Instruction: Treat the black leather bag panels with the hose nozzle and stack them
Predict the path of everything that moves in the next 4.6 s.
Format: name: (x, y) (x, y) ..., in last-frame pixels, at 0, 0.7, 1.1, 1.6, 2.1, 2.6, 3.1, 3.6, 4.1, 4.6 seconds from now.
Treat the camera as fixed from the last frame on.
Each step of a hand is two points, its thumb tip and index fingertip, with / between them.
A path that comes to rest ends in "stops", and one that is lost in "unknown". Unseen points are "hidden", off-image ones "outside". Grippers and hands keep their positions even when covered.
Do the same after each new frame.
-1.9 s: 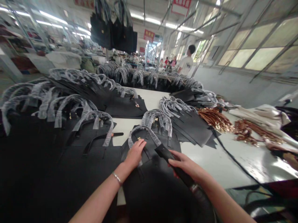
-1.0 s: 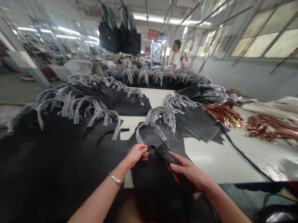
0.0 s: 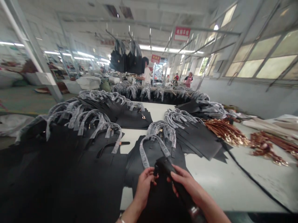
black hose nozzle: (170, 173) (171, 182) (176, 181) (172, 171) (168, 170) (169, 171) (170, 171) (180, 195) (170, 195) (200, 186)
black leather bag panel with wrapped handle: (158, 197) (162, 214) (164, 216) (165, 218) (158, 182) (160, 199) (159, 195) outside outside (169, 216)
left hand: (155, 175)/(156, 170) (156, 176)/(155, 174) (161, 175)/(159, 172) (163, 177)/(163, 175) (160, 178)/(162, 183) (160, 176)/(160, 180) (161, 181)/(163, 192) (166, 186)/(164, 182) (163, 190)/(164, 182) (163, 189)/(159, 172)
right hand: (172, 176)/(169, 167) (172, 183)/(169, 171) (174, 181)/(170, 168) (166, 180)/(165, 184) (165, 187)/(163, 186) (165, 186)/(165, 190) (166, 187)/(164, 182) (185, 208)/(179, 183) (176, 206)/(170, 183) (196, 182)/(194, 172)

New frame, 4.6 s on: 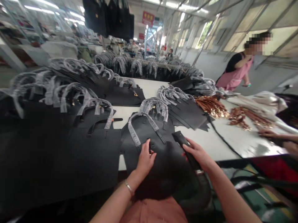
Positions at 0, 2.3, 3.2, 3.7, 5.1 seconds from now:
black hose nozzle: (185, 147) hidden (179, 147) (173, 148) (156, 156)
black leather bag panel with wrapped handle: (159, 168) (186, 154) (161, 168) (158, 170) (152, 171)
left hand: (154, 152)/(151, 141) (157, 113)/(156, 120) (156, 155)/(159, 148) (154, 156)/(158, 150) (150, 169)/(153, 167)

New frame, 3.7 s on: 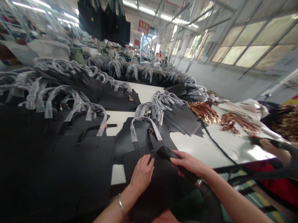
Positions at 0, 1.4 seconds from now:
black hose nozzle: (172, 159) (154, 167)
black leather bag panel with wrapped handle: (156, 183) (150, 185)
left hand: (152, 166)/(155, 160) (147, 182)/(151, 180)
right hand: (171, 159)/(167, 154) (154, 174)/(147, 165)

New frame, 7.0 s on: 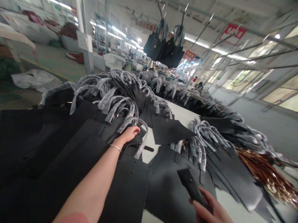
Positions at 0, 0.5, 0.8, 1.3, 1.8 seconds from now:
black hose nozzle: (191, 188) outside outside outside outside
black leather bag panel with wrapped handle: (173, 181) (173, 181) (171, 191) (180, 216) outside
left hand: (137, 133)/(140, 132) (141, 133)/(143, 132) (172, 163)/(170, 154) (181, 205)/(178, 190) outside
right hand: (193, 199)/(191, 188) outside/(210, 218) outside/(210, 220) outside outside

